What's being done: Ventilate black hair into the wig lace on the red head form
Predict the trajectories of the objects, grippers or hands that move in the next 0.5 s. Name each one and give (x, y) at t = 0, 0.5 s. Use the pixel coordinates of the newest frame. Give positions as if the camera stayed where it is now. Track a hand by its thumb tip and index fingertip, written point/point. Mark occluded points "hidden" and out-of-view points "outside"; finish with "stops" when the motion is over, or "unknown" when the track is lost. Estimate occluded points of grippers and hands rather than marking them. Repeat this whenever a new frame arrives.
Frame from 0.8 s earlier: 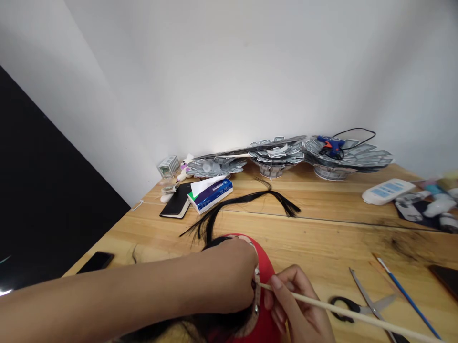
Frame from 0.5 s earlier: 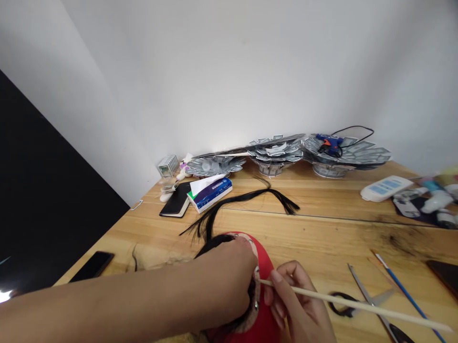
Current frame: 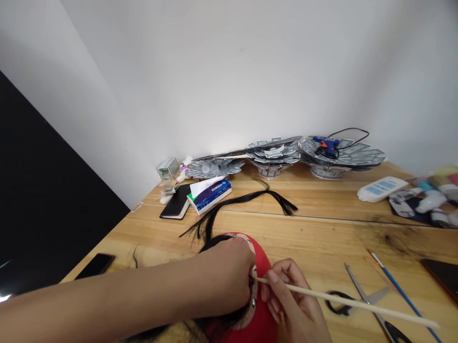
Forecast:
long wooden stick: (347, 301) (333, 290)

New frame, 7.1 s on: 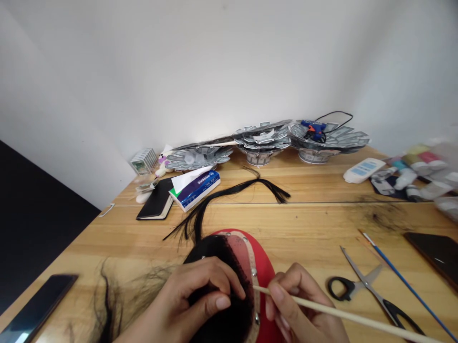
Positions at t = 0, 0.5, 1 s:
long wooden stick: hidden (347, 300) (341, 291)
left hand: (232, 293)/(232, 307) (236, 289)/(236, 305) (243, 293)/(245, 310)

